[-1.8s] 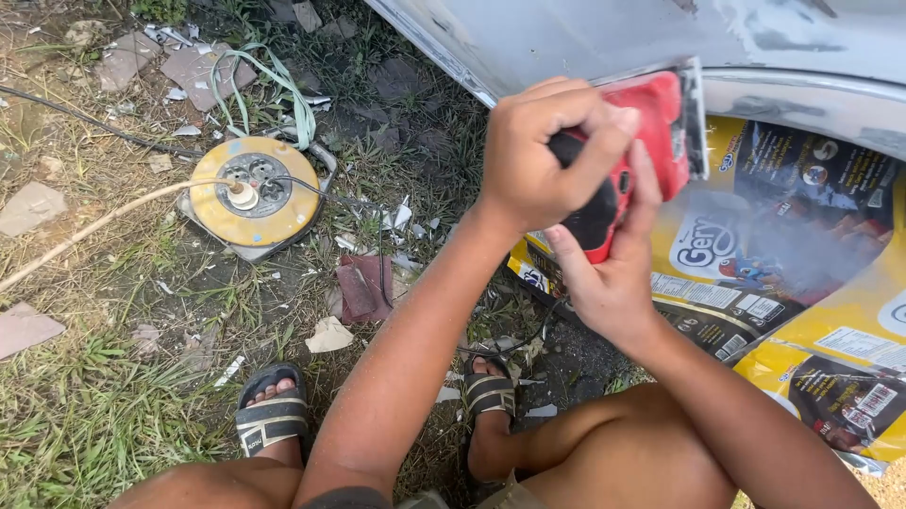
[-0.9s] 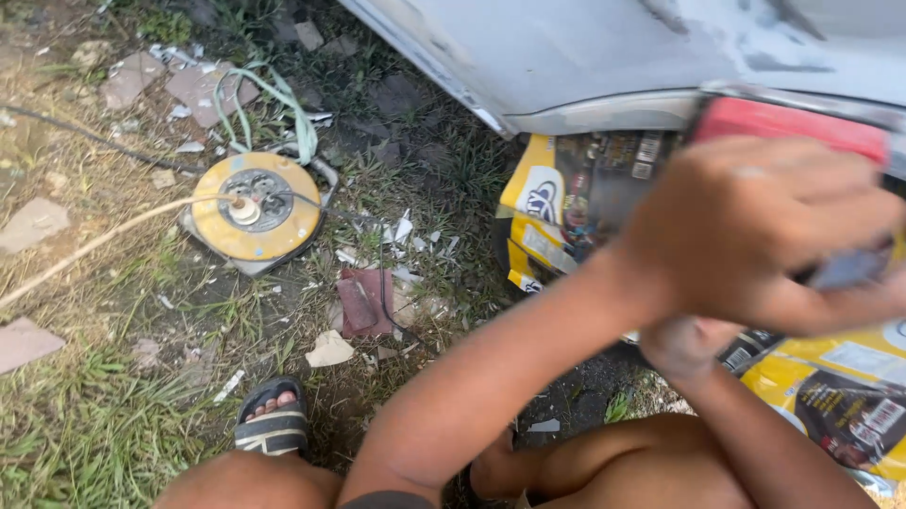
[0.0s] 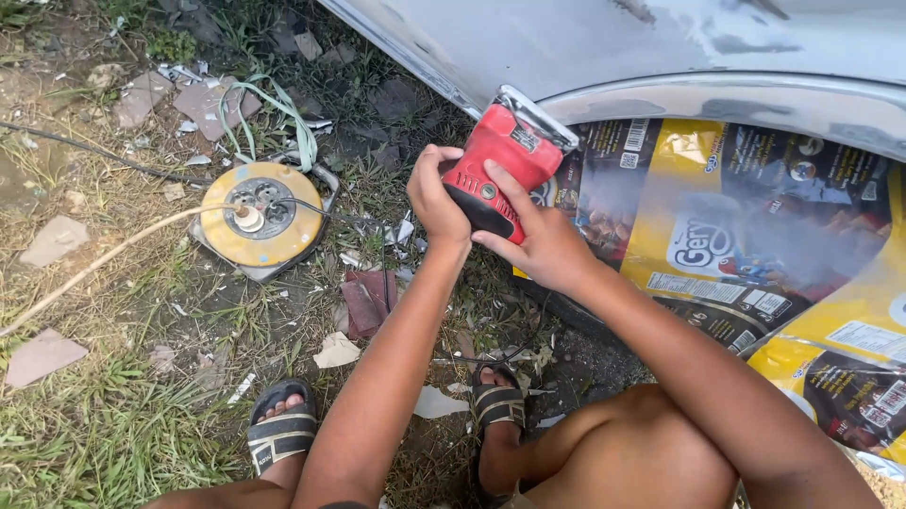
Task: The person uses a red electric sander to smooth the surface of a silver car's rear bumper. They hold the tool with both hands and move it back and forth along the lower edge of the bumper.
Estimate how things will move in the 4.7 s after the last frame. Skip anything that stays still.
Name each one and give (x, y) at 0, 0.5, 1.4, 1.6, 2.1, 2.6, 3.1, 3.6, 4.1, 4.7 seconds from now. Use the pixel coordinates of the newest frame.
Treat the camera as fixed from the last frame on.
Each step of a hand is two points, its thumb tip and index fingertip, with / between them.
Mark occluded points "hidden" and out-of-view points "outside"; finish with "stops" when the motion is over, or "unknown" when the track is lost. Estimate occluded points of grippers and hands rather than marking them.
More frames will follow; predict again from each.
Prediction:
red electric sander: (507, 161) (576, 159) (537, 154) (555, 140) (615, 141) (554, 141) (592, 145) (611, 146) (582, 142) (561, 144)
left hand: (433, 150)/(463, 157) (525, 120)/(525, 147) (533, 228)/(502, 170) (554, 218)/(526, 162) (611, 229)/(608, 179) (542, 225)/(530, 171) (581, 230)/(577, 180) (601, 228)/(604, 179) (571, 220)/(560, 165) (548, 223)/(534, 161)
right hand: (479, 240)/(487, 168) (530, 247)/(557, 166) (497, 239)/(509, 167) (507, 234)/(524, 153) (538, 233)/(596, 147) (504, 234)/(526, 151) (522, 238)/(570, 151) (534, 236)/(591, 150) (515, 232)/(561, 144) (507, 235)/(530, 148)

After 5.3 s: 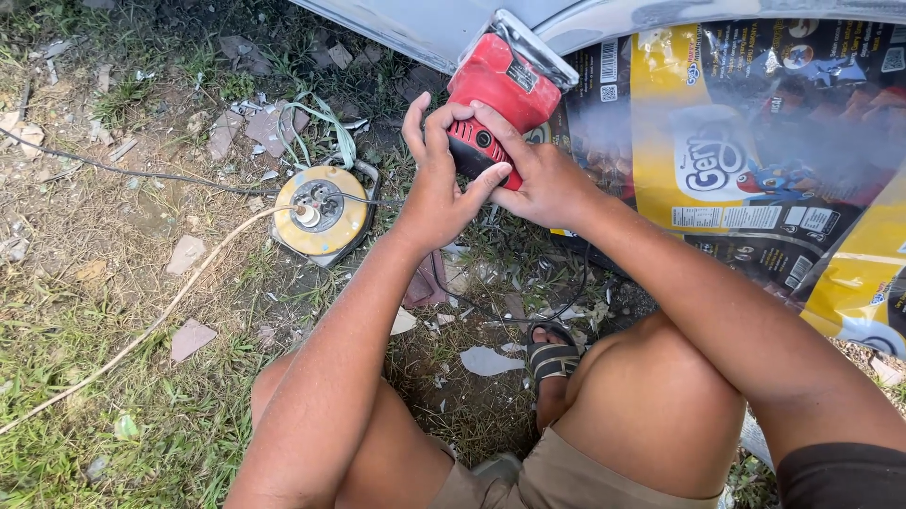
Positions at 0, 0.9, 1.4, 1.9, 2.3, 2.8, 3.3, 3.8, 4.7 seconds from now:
red electric sander: (507, 93) (484, 106) (505, 110) (494, 115) (487, 126) (520, 101) (494, 109) (489, 120) (508, 131)
left hand: (501, 169)/(467, 116) (493, 172)/(448, 117) (516, 179)/(471, 131) (505, 182)/(462, 140) (504, 172)/(467, 145) (527, 171)/(482, 124) (505, 175)/(457, 139) (498, 178)/(453, 147) (516, 194)/(478, 159)
right hand: (496, 188)/(478, 108) (481, 193)/(462, 120) (509, 196)/(485, 125) (495, 199)/(477, 134) (500, 201)/(483, 137) (498, 194)/(500, 124) (483, 196)/(472, 129) (488, 195)/(468, 141) (503, 209)/(490, 154)

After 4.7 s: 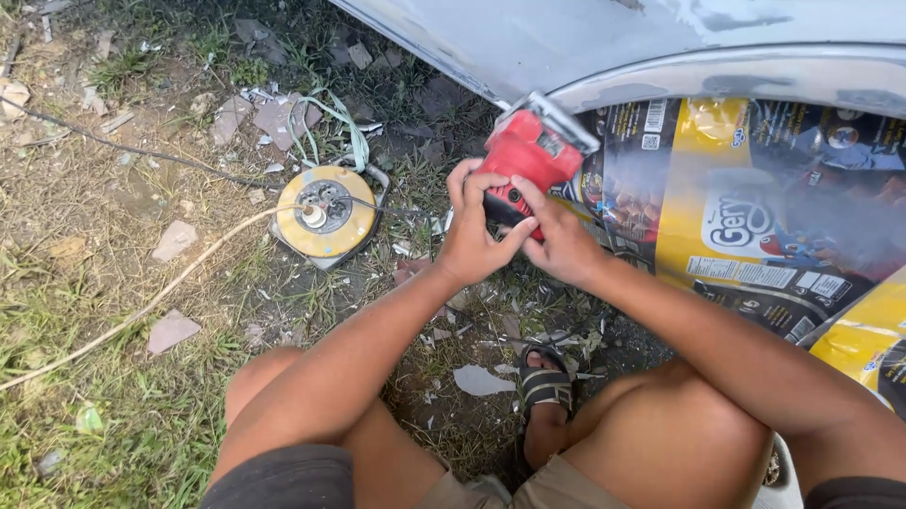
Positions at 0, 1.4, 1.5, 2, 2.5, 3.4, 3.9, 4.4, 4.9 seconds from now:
red electric sander: (532, 158) (505, 148) (510, 152) (529, 151) (516, 148) (523, 149) (516, 148) (526, 146) (508, 155)
left hand: (534, 221)/(502, 183) (510, 204)/(474, 165) (516, 211)/(479, 172) (535, 211)/(495, 173) (524, 207)/(483, 170) (527, 209)/(489, 172) (521, 205)/(484, 169) (530, 205)/(493, 166) (521, 212)/(488, 174)
right hand: (516, 232)/(511, 178) (498, 221)/(490, 161) (499, 225)/(494, 165) (518, 225)/(509, 169) (511, 223)/(498, 165) (512, 225)/(504, 167) (506, 223)/(499, 168) (511, 221)/(510, 163) (514, 224)/(503, 167)

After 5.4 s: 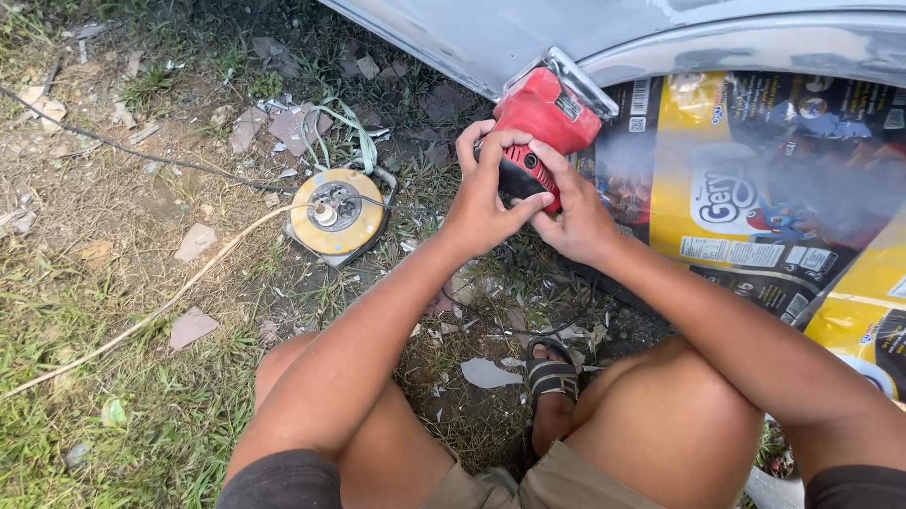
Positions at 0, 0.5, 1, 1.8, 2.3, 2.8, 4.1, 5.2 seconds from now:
red electric sander: (548, 123) (524, 128) (516, 127) (536, 140) (533, 139) (529, 132) stops
left hand: (551, 196)/(524, 137) (531, 195)/(500, 143) (523, 195)/(490, 145) (537, 205)/(510, 160) (537, 203)/(509, 158) (530, 199)/(502, 154) stops
right hand: (533, 204)/(535, 144) (518, 210)/(510, 144) (509, 209)/(501, 143) (525, 217)/(519, 152) (525, 215)/(517, 154) (516, 212)/(511, 150) (520, 215)/(514, 152) (516, 209)/(513, 147)

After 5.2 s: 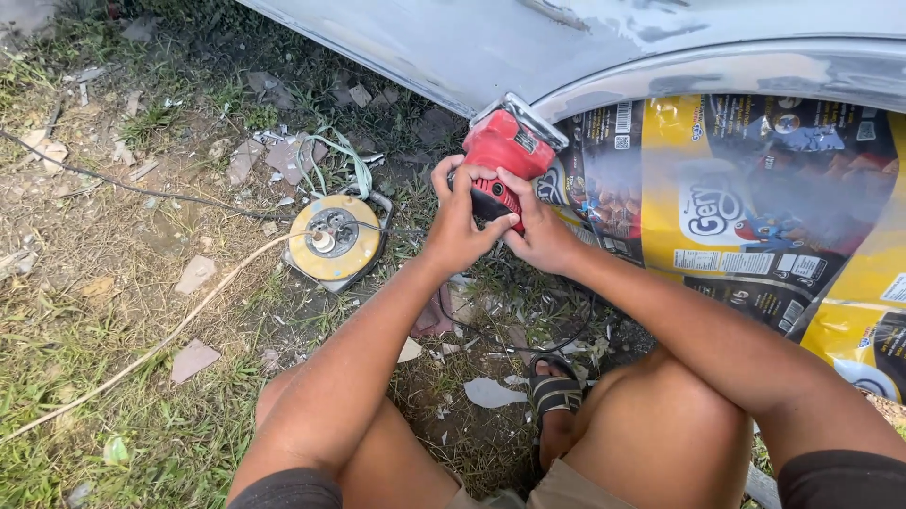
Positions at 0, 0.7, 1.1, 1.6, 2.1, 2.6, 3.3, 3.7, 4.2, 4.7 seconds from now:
red electric sander: (507, 156) (522, 158) (518, 160) (523, 162) (535, 168) (513, 154) (497, 150) (528, 163) (502, 163) (520, 157)
left hand: (515, 217)/(486, 176) (528, 221)/(504, 183) (528, 220)/(500, 185) (530, 226)/(505, 189) (541, 229)/(516, 192) (518, 217)/(490, 177) (504, 209)/(475, 168) (534, 226)/(508, 190) (513, 216)/(484, 181) (524, 219)/(498, 182)
right hand: (504, 227)/(498, 166) (520, 229)/(514, 174) (521, 233)/(512, 177) (522, 233)/(515, 181) (535, 233)/(529, 181) (507, 227)/(499, 168) (494, 222)/(487, 164) (525, 232)/(516, 180) (506, 231)/(496, 180) (517, 232)/(509, 174)

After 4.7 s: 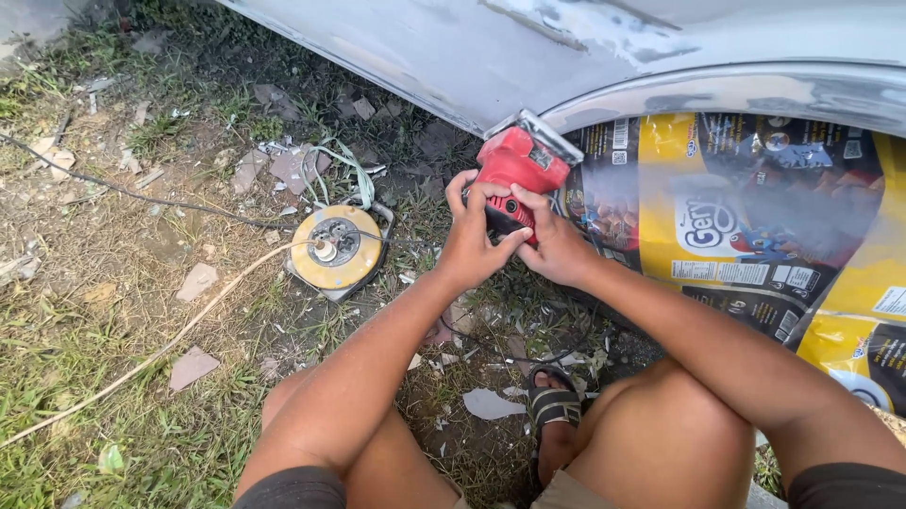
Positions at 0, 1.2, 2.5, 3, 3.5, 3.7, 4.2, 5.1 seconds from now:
red electric sander: (524, 171) (541, 145) (587, 149) (501, 162) (498, 167) (504, 164) (502, 173) (492, 165)
left hand: (527, 231)/(501, 195) (546, 219)/(520, 167) (579, 174)/(577, 196) (445, 178)/(469, 180) (452, 186)/(471, 184) (459, 181)/(474, 182) (456, 183)/(477, 190) (446, 172)/(464, 183)
right hand: (520, 244)/(513, 188) (528, 223)/(538, 157) (603, 239)/(629, 173) (507, 238)/(498, 174) (501, 234)/(488, 180) (512, 237)/(496, 180) (514, 238)/(493, 184) (505, 234)/(493, 176)

